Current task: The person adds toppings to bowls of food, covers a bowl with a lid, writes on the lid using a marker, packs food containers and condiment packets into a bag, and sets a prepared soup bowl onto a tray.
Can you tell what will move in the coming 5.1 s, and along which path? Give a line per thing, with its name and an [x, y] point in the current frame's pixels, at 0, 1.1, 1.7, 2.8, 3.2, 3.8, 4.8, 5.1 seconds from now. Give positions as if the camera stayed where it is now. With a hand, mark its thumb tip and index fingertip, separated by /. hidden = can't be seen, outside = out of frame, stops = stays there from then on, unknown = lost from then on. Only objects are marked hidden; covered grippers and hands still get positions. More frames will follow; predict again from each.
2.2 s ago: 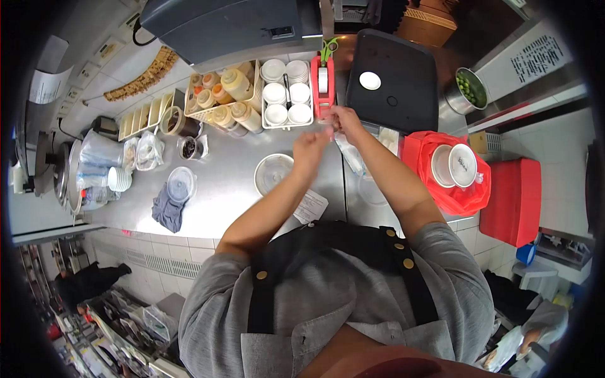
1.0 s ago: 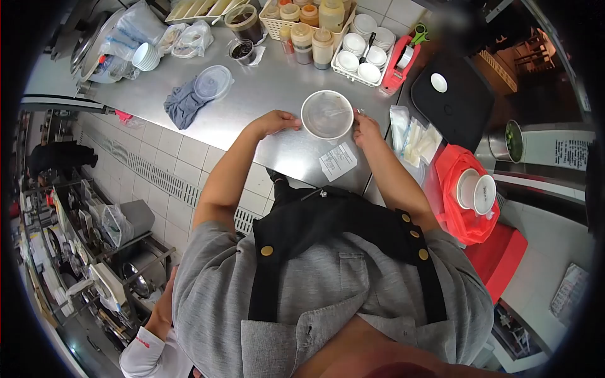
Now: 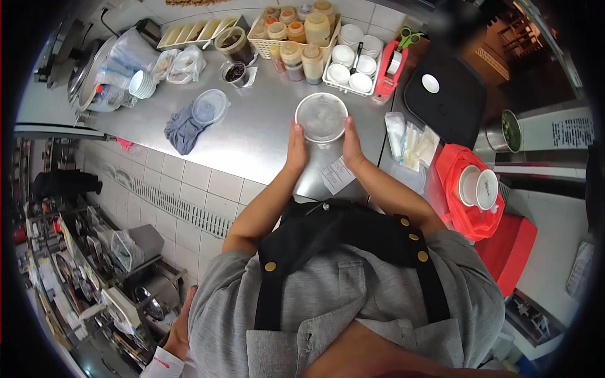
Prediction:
black marker: [356, 57] hidden [234, 130] [257, 91] [286, 100] [297, 105] stops
left hand: [301, 124]/[290, 113] [351, 125]/[329, 90] [211, 117]/[235, 132] [270, 79]/[277, 86] [306, 97]/[298, 102] [314, 104]/[307, 108] [317, 105]/[310, 109] [321, 103]/[312, 107]
right hand: [350, 117]/[340, 112] [356, 84]/[355, 78] [314, 150]/[323, 147] [337, 137]/[336, 147] stops

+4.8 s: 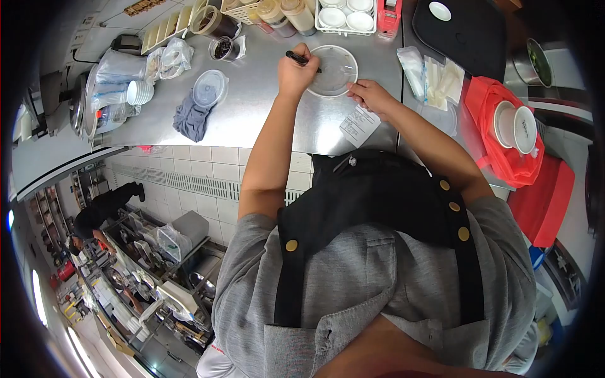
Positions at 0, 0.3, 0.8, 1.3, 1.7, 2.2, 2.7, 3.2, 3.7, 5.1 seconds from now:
black marker: [302, 61] [301, 58] [312, 60] [314, 59] [320, 57] [322, 57] [330, 58] [333, 60] [334, 58] [334, 3]
left hand: [313, 56]/[306, 63] [316, 54]/[308, 60] [325, 56]/[315, 61] [329, 56]/[317, 61] [334, 54]/[324, 59] [336, 54]/[326, 59] [344, 53]/[333, 59] [345, 56]/[333, 60] [351, 58]/[335, 61] [348, 6]/[346, 1]
right hand: [346, 85]/[348, 96] [346, 86]/[348, 96] [346, 86]/[348, 95] [346, 85]/[348, 95] [346, 85]/[349, 96] [346, 85]/[348, 96] [345, 84]/[346, 93] [345, 86]/[347, 96] [346, 85]/[348, 96] [389, 105]/[405, 79]

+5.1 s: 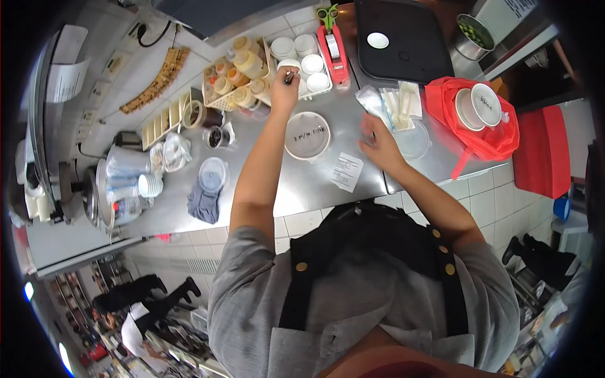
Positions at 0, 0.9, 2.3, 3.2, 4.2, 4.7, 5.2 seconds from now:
white takeout bowl with clear lid: [307, 135] [326, 135] [499, 143] [491, 143] stops
black marker: [288, 77] [312, 73] stops
left hand: [300, 76]/[298, 72] [314, 152]/[318, 128] [474, 165]/[465, 142] [336, 201]/[347, 185] [322, 204]/[324, 197] [290, 209]/[291, 204] [205, 194]/[216, 188]
right hand: [359, 146]/[363, 119] [505, 139]/[511, 136] [513, 161]/[520, 148] [367, 207]/[349, 190] [356, 196]/[343, 188] [317, 178]/[313, 171] [275, 157]/[280, 156]

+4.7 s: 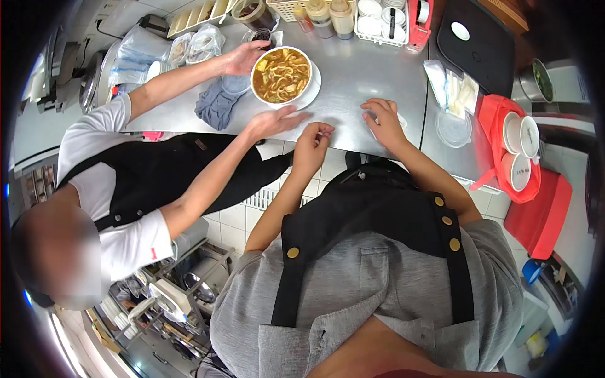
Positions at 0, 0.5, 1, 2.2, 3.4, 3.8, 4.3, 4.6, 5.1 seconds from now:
white bowl of noodle soup: [282, 76] [282, 76] [276, 74] [294, 79] [285, 75] [284, 76] [284, 73] [286, 71] [293, 68]
white saucer plate: [293, 83] [293, 83] [283, 80] [296, 85] [290, 81] [289, 79] [288, 76] [289, 75] [298, 72]
blue-gray cloth: [216, 104] [216, 104] [216, 104] [215, 101] [212, 118] [212, 118] [212, 118] [212, 118] [231, 117]
small white tissue: hidden hidden hidden hidden [249, 97] [269, 107] [292, 100] [294, 100] hidden
left hand: [328, 136]/[331, 130] [232, 89]/[244, 88] [233, 59]/[260, 60] [203, 98]/[203, 96] [248, 99]/[249, 95] [271, 109]/[269, 106] [292, 101]/[289, 98] [285, 108]/[287, 108] [261, 108]/[265, 104]
right hand: [366, 116]/[365, 108] [332, 76]/[331, 80] [310, 57]/[299, 64] [314, 92]/[312, 92] [301, 74]/[302, 64] [301, 76]/[301, 65] [303, 77]/[306, 65] [306, 73]/[309, 62] [314, 79]/[315, 78]

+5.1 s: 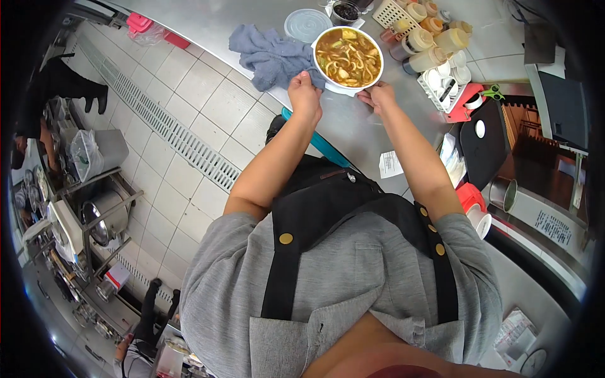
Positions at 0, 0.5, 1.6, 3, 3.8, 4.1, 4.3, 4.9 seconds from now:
blue-gray cloth: [272, 59] [280, 56] [291, 56] [262, 3] stops
left hand: [304, 72]/[309, 71] [313, 76]/[318, 80] [296, 85]/[298, 77] outside outside outside outside outside
right hand: [364, 84]/[364, 83] [352, 87]/[353, 88] [375, 103]/[391, 81] [393, 196]/[406, 193] [358, 213]/[371, 211] [362, 211]/[376, 209] [359, 211]/[375, 208] [365, 210]/[379, 206]

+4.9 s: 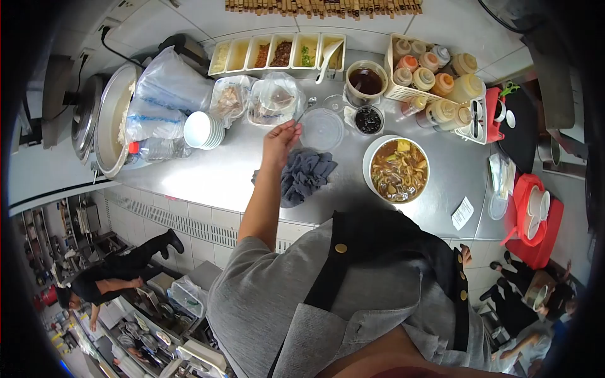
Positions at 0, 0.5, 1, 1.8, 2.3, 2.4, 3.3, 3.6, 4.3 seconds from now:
pinch of chopped scallions: hidden hidden hidden hidden hidden [302, 46] [407, 181] [404, 176] [404, 176]
left hand: [291, 129]/[294, 123] [300, 90]/[297, 89] [313, 53]/[314, 54] [317, 62]/[314, 53] [304, 45]/[302, 43] [307, 42]/[305, 40] [417, 179]/[421, 178] [399, 184]/[413, 183] [311, 57]/[313, 56]
right hand: [454, 252]/[463, 245] [451, 257]/[460, 249] [443, 270]/[452, 264] [442, 271]/[451, 268] [440, 272]/[448, 268] [442, 271]/[450, 267] [441, 274]/[450, 270] [443, 272]/[452, 268] [443, 277]/[454, 273]

